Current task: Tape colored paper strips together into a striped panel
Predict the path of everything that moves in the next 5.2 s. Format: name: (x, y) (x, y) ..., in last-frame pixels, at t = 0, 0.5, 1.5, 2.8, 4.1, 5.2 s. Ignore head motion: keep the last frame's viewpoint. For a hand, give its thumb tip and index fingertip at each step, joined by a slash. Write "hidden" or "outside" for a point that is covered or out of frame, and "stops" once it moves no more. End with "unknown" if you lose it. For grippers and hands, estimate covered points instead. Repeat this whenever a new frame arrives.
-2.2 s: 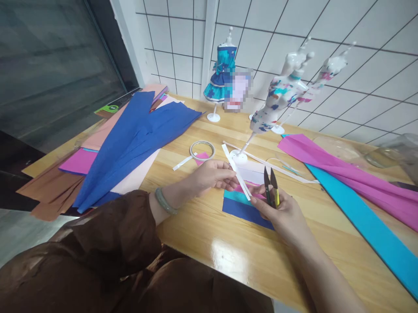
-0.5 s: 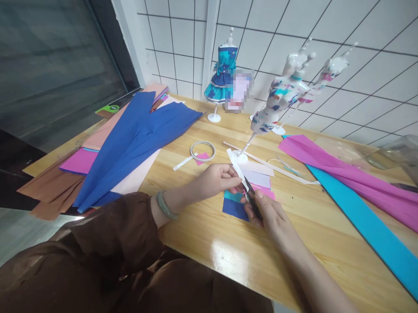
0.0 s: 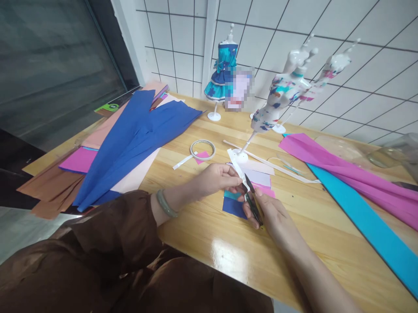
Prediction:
black and yellow thread snips: (253, 199) (253, 199) (250, 195) (251, 191) (252, 196) (263, 193)
white tape strip: (239, 172) (240, 173) (240, 174) (245, 183) (240, 175) (238, 169)
left hand: (249, 183)/(241, 183) (248, 186)/(242, 186) (247, 185)/(243, 186) (248, 188)/(248, 191) (243, 176)/(238, 180) (237, 166)/(234, 166)
right hand: (256, 188)/(241, 206) (253, 189)/(244, 207) (251, 190)/(247, 208) (252, 189)/(250, 207) (254, 189)/(253, 218) (263, 182)/(257, 194)

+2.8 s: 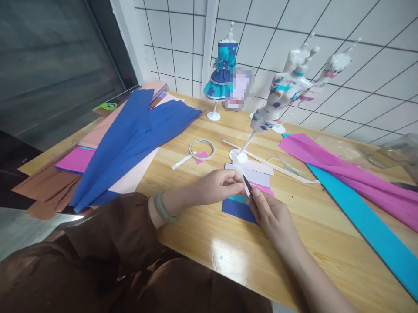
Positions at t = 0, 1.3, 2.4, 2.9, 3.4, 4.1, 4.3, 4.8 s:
black and yellow thread snips: (250, 192) (251, 197) (262, 194) (275, 184) (270, 186) (272, 190) (255, 199) (254, 198)
white tape strip: (245, 183) (239, 175) (237, 170) (237, 171) (239, 177) (238, 173) (239, 176) (245, 187)
left hand: (248, 188)/(247, 191) (242, 176)/(238, 180) (237, 166)/(233, 167) (236, 166)/(231, 167) (237, 171)/(238, 173) (235, 165)/(238, 166) (242, 171)/(238, 173) (249, 180)/(239, 181)
right hand: (252, 190)/(250, 208) (254, 190)/(252, 219) (262, 182)/(256, 195) (263, 187)/(260, 178) (252, 193)/(253, 191) (277, 186)/(257, 197) (262, 189)/(246, 204) (257, 191)/(244, 206)

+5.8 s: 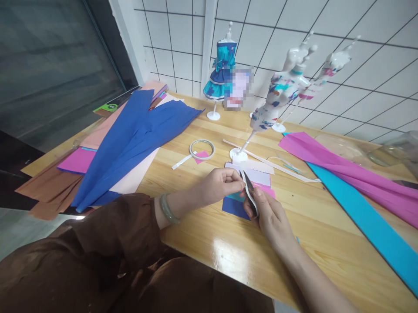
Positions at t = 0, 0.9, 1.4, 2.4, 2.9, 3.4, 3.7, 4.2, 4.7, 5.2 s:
left hand: (250, 186)/(243, 189) (248, 185)/(244, 189) (249, 186)/(244, 189) (247, 174)/(242, 177) (246, 183)/(242, 183) (248, 181)/(242, 185) (248, 180)/(243, 185) stops
right hand: (253, 186)/(240, 198) (254, 186)/(244, 200) (255, 186)/(244, 200) (263, 186)/(250, 199) (253, 190)/(248, 208) (254, 188)/(244, 207) (255, 188)/(249, 204) stops

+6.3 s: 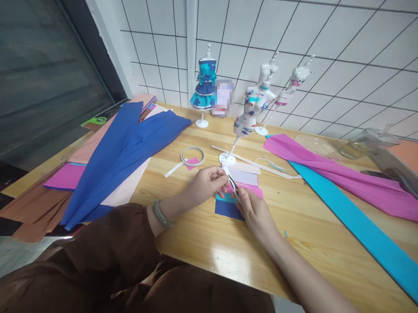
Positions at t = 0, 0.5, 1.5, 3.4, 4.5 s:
black and yellow thread snips: (234, 188) (236, 190) (245, 195) (279, 178) (243, 197)
white tape strip: (231, 181) (232, 184) (233, 183) (229, 185) (236, 188)
left hand: (232, 178)/(228, 183) (229, 177)/(227, 183) (221, 166)/(222, 170) (220, 164)/(220, 170) (234, 177)/(229, 181)
right hand: (240, 190)/(233, 202) (239, 188)/(237, 206) (248, 187)/(238, 210) (268, 183)/(262, 181) (245, 190)/(232, 202)

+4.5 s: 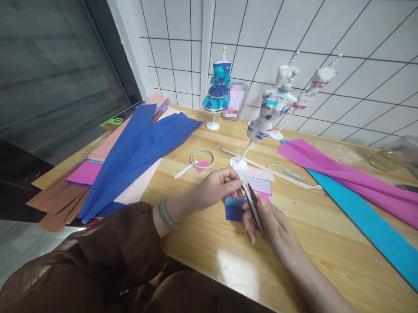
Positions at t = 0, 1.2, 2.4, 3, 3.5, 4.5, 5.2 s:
black and yellow thread snips: (255, 205) (250, 205) (252, 200) (258, 199) (250, 199) (260, 202) (300, 198)
left hand: (247, 183)/(241, 187) (253, 196)/(246, 198) (253, 195)/(247, 198) (256, 201)/(257, 200) (251, 189)/(246, 193) (250, 191)/(244, 192) (236, 176)/(233, 177)
right hand: (258, 199)/(244, 210) (257, 196)/(249, 214) (254, 196)/(249, 216) (260, 194)/(255, 215) (254, 196)/(250, 215) (264, 194)/(263, 216) (291, 195)/(297, 209)

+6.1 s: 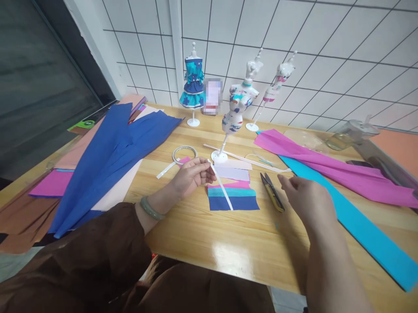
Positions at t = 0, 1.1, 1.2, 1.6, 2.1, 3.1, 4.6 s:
white tape strip: (222, 186) (262, 171) (262, 175) (256, 180) (261, 173) (251, 176) (223, 188)
pink, teal and navy striped paper panel: (233, 196) (233, 196) (233, 196) (233, 195) (233, 189) (222, 185) (222, 184)
left hand: (211, 166)/(209, 166) (214, 182)/(211, 180) (214, 184)/(211, 183) (215, 185)/(216, 181) (218, 182)/(219, 165) (211, 179)/(217, 165) (208, 184)/(202, 190)
right hand: (278, 177)/(284, 194) (260, 178)/(260, 189) (257, 179)/(260, 194) (253, 187)/(262, 207) (255, 182)/(249, 193) (250, 182)/(250, 192) (244, 196)/(240, 181)

